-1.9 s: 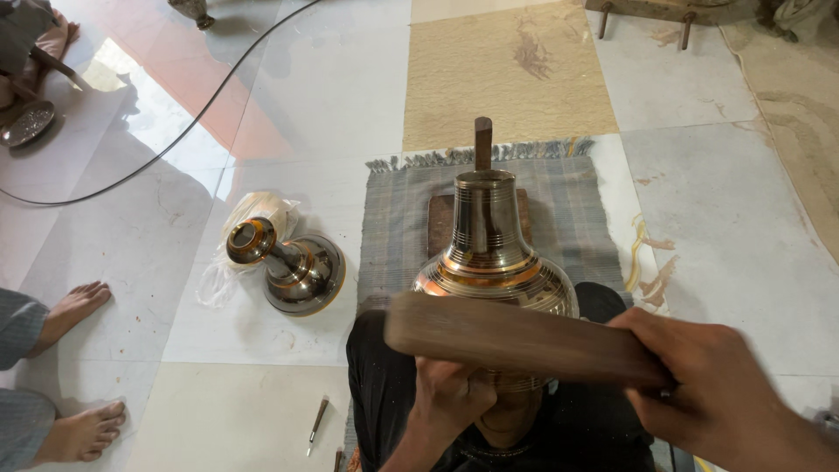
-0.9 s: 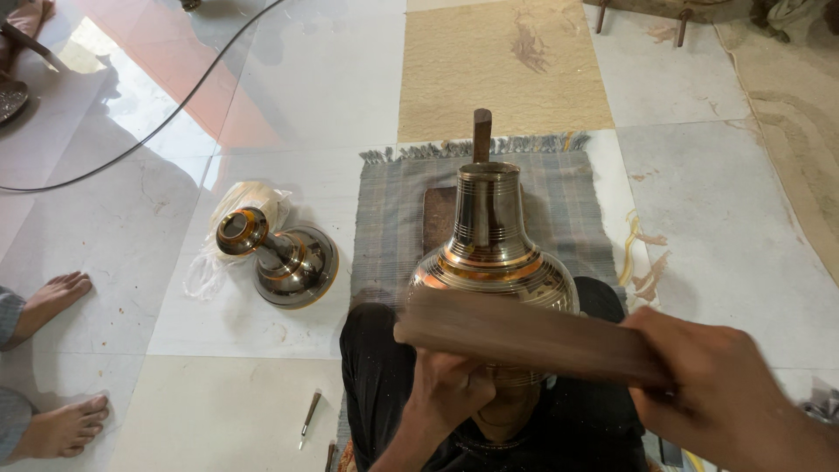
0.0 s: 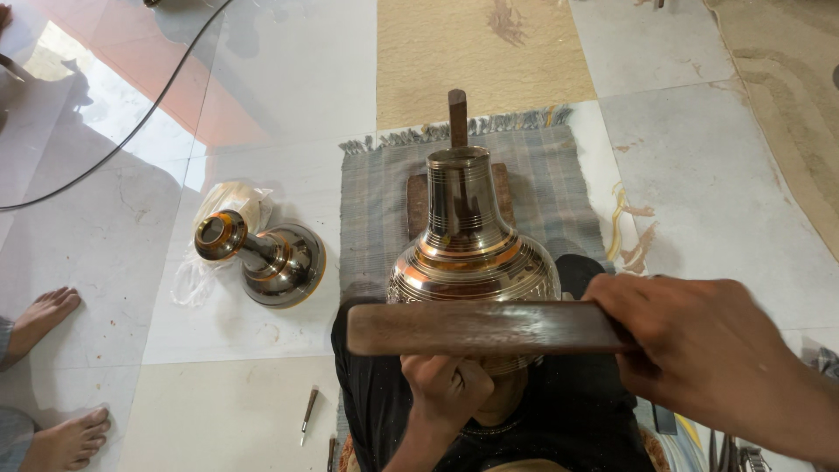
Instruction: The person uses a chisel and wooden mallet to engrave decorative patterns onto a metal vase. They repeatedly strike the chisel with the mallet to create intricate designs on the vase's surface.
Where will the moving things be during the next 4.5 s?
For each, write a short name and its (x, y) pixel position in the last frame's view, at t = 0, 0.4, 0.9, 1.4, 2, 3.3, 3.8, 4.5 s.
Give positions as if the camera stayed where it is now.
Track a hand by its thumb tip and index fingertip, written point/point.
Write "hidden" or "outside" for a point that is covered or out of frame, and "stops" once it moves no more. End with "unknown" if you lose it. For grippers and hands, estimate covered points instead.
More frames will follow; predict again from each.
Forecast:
dark wooden mallet stick: (496, 328) (528, 309) (521, 294) (445, 324) (435, 329) (453, 318) (482, 305) (434, 346)
dark-handled engraving chisel: hidden hidden (473, 333) hidden hidden hidden (443, 333) hidden
left hand: (456, 352)/(478, 327) (465, 357)/(488, 337) (457, 339)/(464, 312) (456, 350)/(464, 328) (457, 355)/(463, 317) (454, 354)/(470, 324) (469, 336)/(443, 313) (462, 347)/(465, 335)
right hand: (628, 348)/(600, 306) (627, 368)/(606, 318) (568, 353)/(571, 337) (587, 340)/(569, 313) (576, 343)/(537, 292) (591, 345)/(571, 305) (568, 352)/(562, 321) (570, 343)/(535, 293)

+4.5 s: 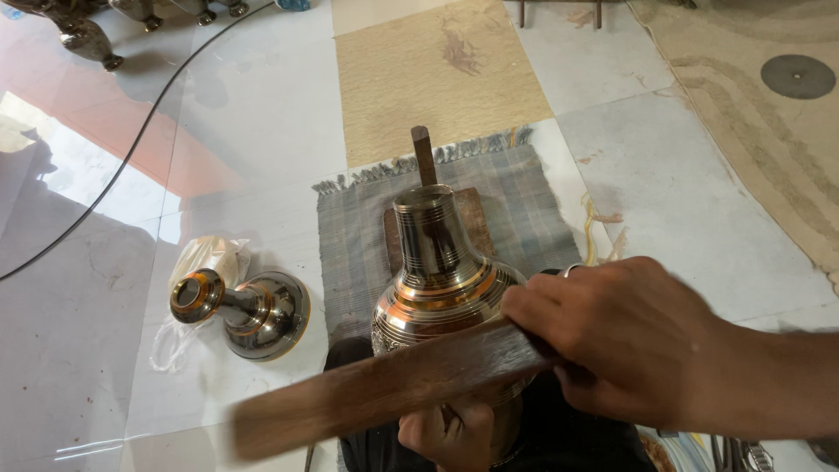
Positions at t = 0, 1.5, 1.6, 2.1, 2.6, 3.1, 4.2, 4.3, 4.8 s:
dark wooden mallet stick: (413, 380) (391, 390) (429, 380) (395, 385) (445, 353) (433, 357) (427, 356) (433, 344) (416, 373)
left hand: (446, 372)/(448, 359) (457, 362)/(429, 353) (456, 363)/(428, 353) (452, 366)/(425, 353) (452, 366)/(426, 353) (449, 364)/(422, 349) (449, 367)/(423, 353) (447, 368)/(422, 355) (465, 388)/(436, 348)
right hand: (547, 361)/(507, 314) (555, 382)/(523, 334) (581, 377)/(550, 321) (547, 373)/(529, 337) (593, 354)/(581, 305) (589, 360)/(546, 309) (574, 355)/(538, 293) (570, 339)/(543, 279) (512, 336)/(528, 307)

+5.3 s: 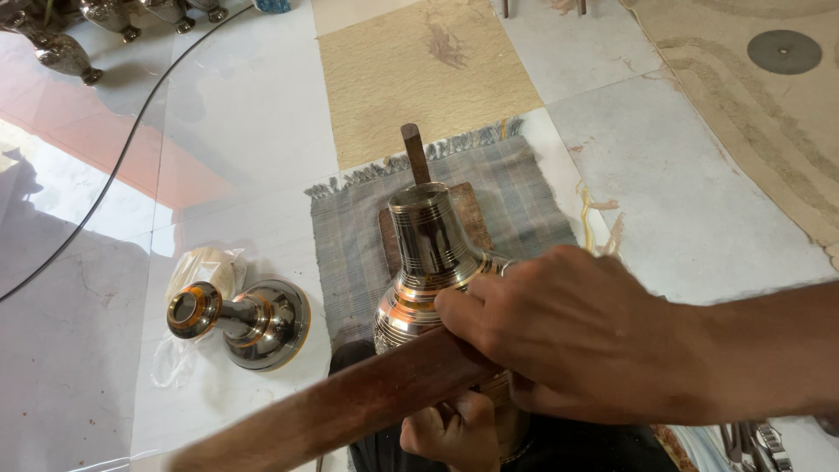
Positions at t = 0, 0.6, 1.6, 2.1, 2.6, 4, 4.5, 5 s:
dark wooden mallet stick: (367, 396) (368, 400) (521, 207) (568, 269) (503, 289) (573, 280) (592, 284) (566, 283)
dark-handled engraving chisel: hidden hidden (405, 354) (470, 332) hidden hidden hidden (500, 330)
left hand: (457, 386)/(427, 343) (455, 386)/(430, 342) (440, 355)/(430, 340) (442, 344)/(456, 315) (443, 353)/(454, 313) (463, 352)/(477, 318) (472, 354)/(486, 312) (468, 345)/(501, 308)
right hand: (507, 358)/(485, 318) (521, 343)/(500, 311) (528, 310)/(550, 284) (592, 347)/(618, 330) (616, 317)/(598, 274) (643, 333)/(636, 298) (647, 345)/(634, 305) (631, 332)/(627, 299)

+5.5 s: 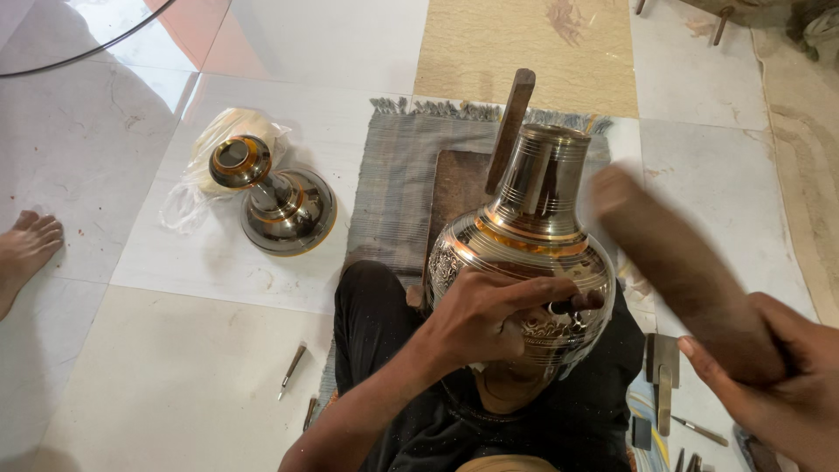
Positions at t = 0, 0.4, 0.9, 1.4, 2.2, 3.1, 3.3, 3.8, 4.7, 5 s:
dark wooden mallet stick: (688, 277) (611, 287) (699, 351) (799, 427) (698, 374) (779, 450) (772, 455) (729, 435) (674, 397) (695, 395)
dark-handled engraving chisel: (572, 304) (548, 302) (599, 316) (613, 343) (608, 356) (606, 369) (608, 372) (611, 380) (609, 365) (618, 355)
left hand: (516, 319)/(571, 285) (515, 311)/(557, 279) (541, 320)/(606, 302) (554, 325)/(622, 323) (557, 327)/(624, 338) (556, 330)/(628, 353) (553, 328)/(626, 356) (563, 329)/(619, 361) (566, 345)/(632, 349) (561, 335)/(633, 339)
right hand: (700, 359)/(720, 343) (700, 350)/(696, 321) (620, 409)/(636, 404) (679, 397)/(701, 392) (696, 390)/(720, 385) (662, 401)/(683, 392) (656, 408)/(677, 399) (651, 419)/(671, 407) (645, 432)/(677, 409) (619, 442)/(638, 436)

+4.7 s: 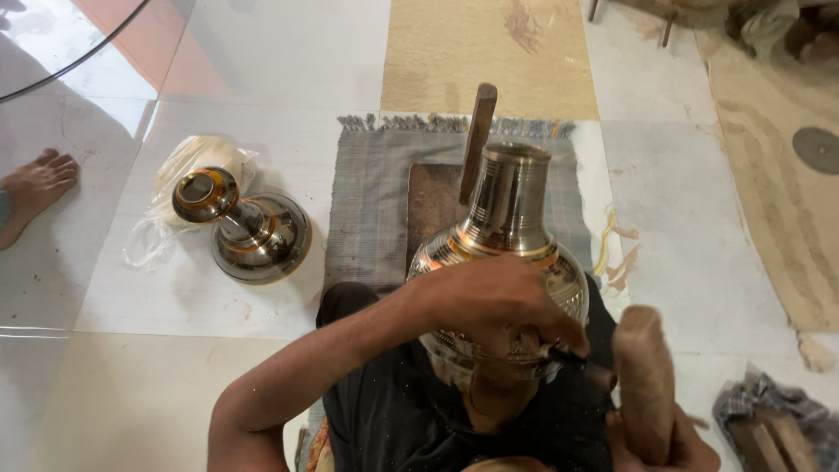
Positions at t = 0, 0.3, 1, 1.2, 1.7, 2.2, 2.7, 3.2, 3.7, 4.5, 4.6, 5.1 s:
dark wooden mallet stick: (645, 384) (664, 380) (650, 378) (632, 367) (751, 433) (635, 364) (722, 428) (673, 393) (618, 387) (543, 276) (525, 266) (485, 256)
dark-handled engraving chisel: (577, 364) (585, 354) (581, 356) (581, 346) (582, 354) (580, 349) (584, 356) (584, 355) (566, 350) (498, 307) (500, 312) (475, 319)
left hand: (536, 348)/(596, 347) (531, 339)/(596, 337) (508, 329)/(585, 334) (514, 337)/(593, 331) (518, 342)/(590, 332) (524, 344)/(595, 334) (524, 341)/(593, 336) (527, 338)/(593, 337) (525, 336)/(583, 338) (489, 312)/(504, 289) (479, 311)/(499, 289) (457, 330)/(472, 307)
right hand: (621, 421)/(648, 395) (599, 433)/(616, 425) (599, 422)/(613, 415) (608, 423)/(626, 405) (645, 397)/(670, 402) (635, 407)/(642, 382) (629, 388)/(650, 393) (629, 408)/(635, 404) (609, 415)/(623, 383) (597, 358)/(597, 326) (602, 336)/(596, 298) (630, 316)/(614, 277)

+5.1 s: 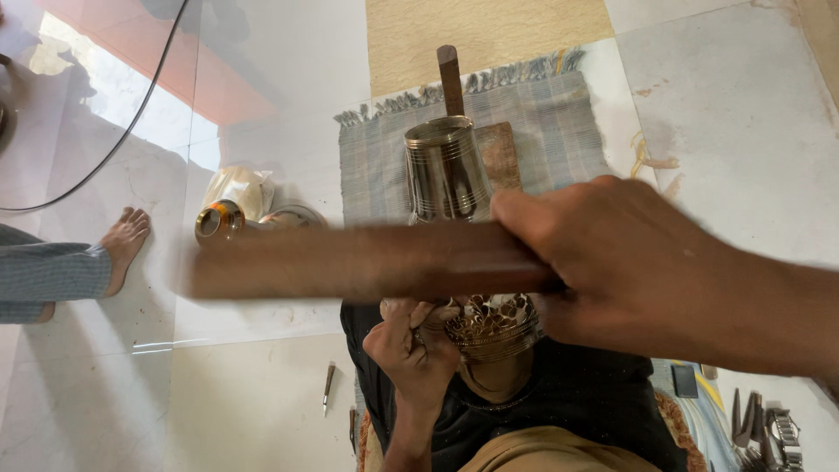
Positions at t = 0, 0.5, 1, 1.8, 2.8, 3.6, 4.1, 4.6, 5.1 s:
dark wooden mallet stick: (380, 262) (413, 275) (433, 281) (480, 254) (485, 156) (576, 199) (591, 210) (563, 242) (609, 253)
dark-handled engraving chisel: (439, 305) (440, 312) (446, 308) (458, 301) (466, 276) (487, 290) (494, 283) (492, 289) (504, 291)
left hand: (426, 318)/(430, 296) (426, 313)/(425, 288) (424, 309)/(437, 294) (428, 302)/(450, 287) (441, 287)/(452, 259) (446, 299)/(474, 272) (450, 290)/(481, 271) (464, 292)/(489, 276) (460, 297)/(494, 278)
right hand: (555, 291)/(532, 250) (575, 294)/(555, 253) (590, 301)/(581, 271) (613, 303)/(602, 267) (574, 269)/(581, 243) (602, 298)/(607, 260) (609, 289)/(614, 248) (623, 302)/(623, 261) (663, 314)/(661, 274)

